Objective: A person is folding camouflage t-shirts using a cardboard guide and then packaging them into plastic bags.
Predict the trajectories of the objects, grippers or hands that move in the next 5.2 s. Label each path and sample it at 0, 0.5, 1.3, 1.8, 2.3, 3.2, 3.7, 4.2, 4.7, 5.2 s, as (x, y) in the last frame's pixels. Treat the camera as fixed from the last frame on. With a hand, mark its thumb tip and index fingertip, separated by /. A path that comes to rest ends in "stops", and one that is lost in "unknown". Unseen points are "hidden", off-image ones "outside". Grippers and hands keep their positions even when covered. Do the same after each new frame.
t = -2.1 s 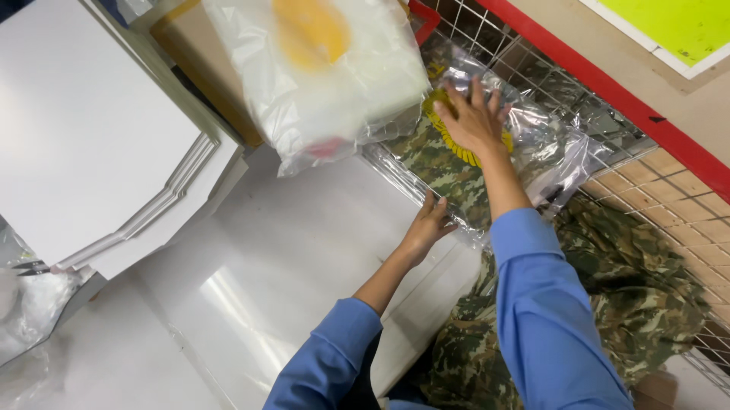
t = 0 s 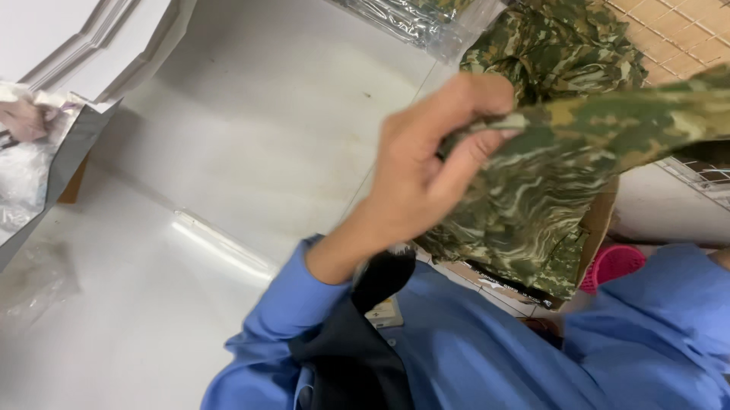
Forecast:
camouflage t-shirt: (582, 142) (367, 207) (204, 256) (208, 246) (219, 238) (235, 304) (34, 403) (208, 289) (199, 317) (257, 223)

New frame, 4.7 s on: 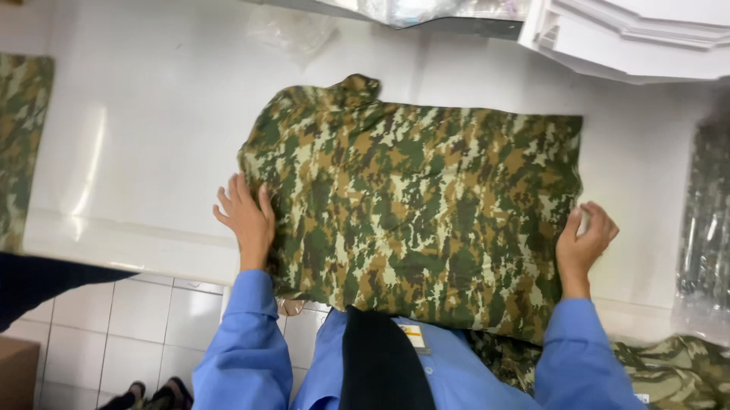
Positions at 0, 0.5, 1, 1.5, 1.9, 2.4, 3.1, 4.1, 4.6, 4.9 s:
camouflage t-shirt: (416, 211) (495, 204) (506, 197) (440, 220) (409, 216) (404, 209) (469, 220) (435, 227) (432, 233) (450, 236)
left hand: (263, 195)/(243, 181) (400, 92)/(418, 88) (382, 152)/(356, 134) (282, 217)/(258, 209) (273, 238)/(257, 243) (298, 275)/(277, 248) (396, 236)/(390, 205) (376, 273)/(361, 249) (374, 274)/(363, 252) (496, 246)/(469, 187)
right hand: (580, 217)/(583, 210) (627, 128)/(631, 125) (611, 176)/(629, 165) (561, 224)/(572, 219) (529, 258)/(549, 250) (522, 284)/(551, 273) (728, 142)/outside outside outside outside

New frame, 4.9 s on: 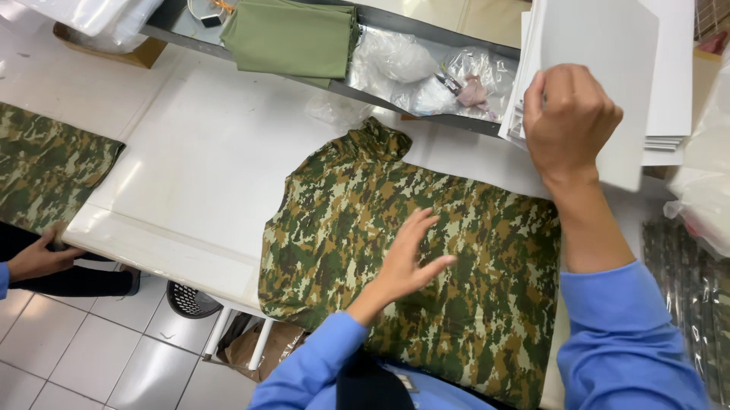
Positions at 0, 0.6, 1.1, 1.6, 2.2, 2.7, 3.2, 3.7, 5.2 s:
camouflage t-shirt: (416, 271) (416, 271) (416, 271) (416, 271) (416, 271) (416, 271) (430, 268) (438, 243) (443, 250)
white cardboard guide: (599, 80) (437, 245) (389, 246) (375, 234) (370, 233) (367, 232) (368, 231) (293, 226) (293, 226)
left hand: (456, 264)/(442, 222) (356, 231)/(351, 240) (303, 231)/(308, 233) (293, 267)/(294, 266) (287, 268)/(286, 268) (284, 267)/(283, 267) (310, 258)/(307, 258) (284, 246)/(283, 250) (351, 182)/(337, 177)
right hand: (549, 80)/(551, 99) (535, 225)/(539, 213) (459, 253)/(467, 243) (445, 240)/(455, 237) (439, 247)/(452, 242) (432, 246)/(447, 240) (353, 354)/(347, 354) (521, 380)/(521, 355) (563, 235)/(574, 223)

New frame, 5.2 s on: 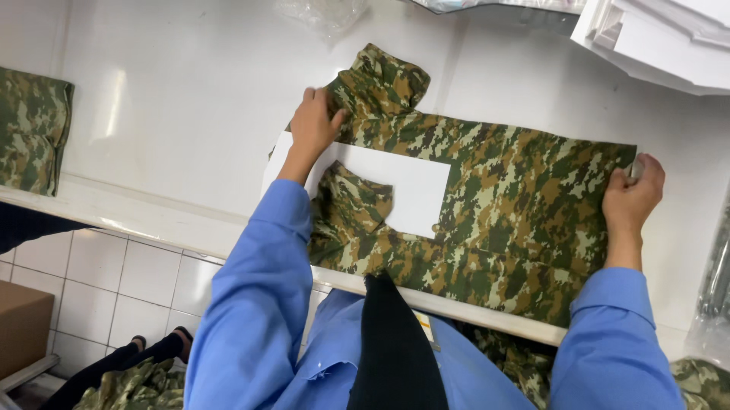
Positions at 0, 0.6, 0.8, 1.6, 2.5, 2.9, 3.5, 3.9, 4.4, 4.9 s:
camouflage t-shirt: (468, 211) (449, 231) (434, 228) (414, 229) (356, 197) (341, 198) (355, 219) (351, 217) (360, 214) (376, 206)
small clear plastic clip: hidden hidden hidden hidden hidden hidden (242, 187) (230, 199) (247, 194) hidden
left hand: (349, 113)/(331, 107) (303, 244)/(322, 231) (293, 207)/(288, 201) (319, 180)/(323, 183) (325, 185)/(325, 182) (311, 172)/(315, 183) (310, 179)/(307, 172) (307, 183)/(290, 173) (308, 180)/(291, 176) (331, 165)/(324, 144)
right hand: (623, 171)/(642, 154) (624, 263)/(611, 252) (553, 207)/(548, 193) (333, 214)/(332, 204) outside outside (310, 161)/(301, 160) (297, 167)/(297, 171) (313, 167)/(312, 167) (428, 158)/(426, 141)

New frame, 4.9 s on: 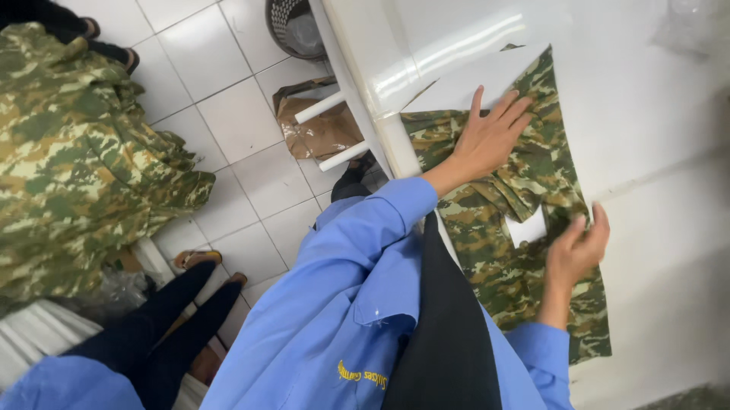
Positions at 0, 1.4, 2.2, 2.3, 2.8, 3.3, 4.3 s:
camouflage t-shirt: (513, 211) (481, 254) (523, 267) (517, 250) (493, 223) (520, 205) (544, 221)
white cardboard guide: (473, 82) (473, 82) (473, 82) (473, 82) (479, 146) (432, 181) (454, 248)
left hand: (511, 140)/(532, 121) (486, 275)/(515, 263) (462, 269)/(480, 264) (442, 265)/(444, 265) (445, 226)/(431, 224) (417, 266)/(419, 241) (475, 235)/(460, 241)
right hand: (587, 225)/(599, 212) (534, 374)/(535, 384) (587, 330)/(630, 324) (534, 241)/(570, 236) (550, 284)/(565, 289) (584, 273)/(595, 273) (516, 299)/(515, 301)

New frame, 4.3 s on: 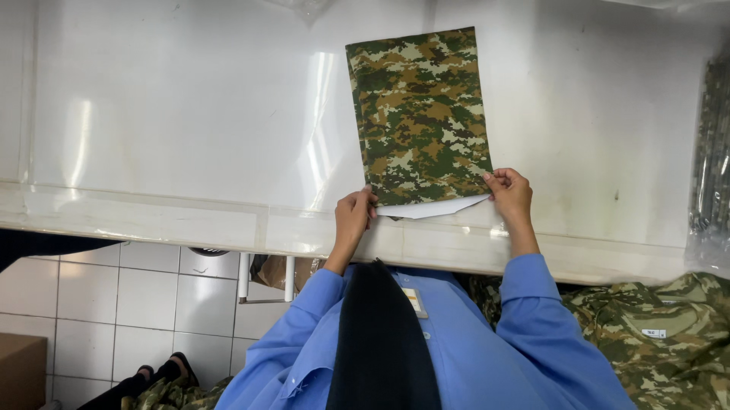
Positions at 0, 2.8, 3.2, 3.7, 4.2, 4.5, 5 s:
camouflage t-shirt: (420, 120) (433, 156) stops
white cardboard guide: (431, 208) (434, 245) stops
clear bag with yellow emblem: hidden outside (601, 135) (421, 134) (396, 132) (403, 132) (406, 142)
left hand: (372, 194)/(378, 209) (422, 201)/(414, 197) (491, 141)/(484, 161) (347, 115)/(325, 102) (437, 226)/(436, 217) (461, 229)/(454, 205) (432, 174)/(429, 177)
right hand: (486, 179)/(490, 180) outside (532, 164)/(515, 160) (404, 233)/(400, 215) (465, 213)/(460, 218) (456, 205)/(459, 210) (458, 219)/(474, 216)

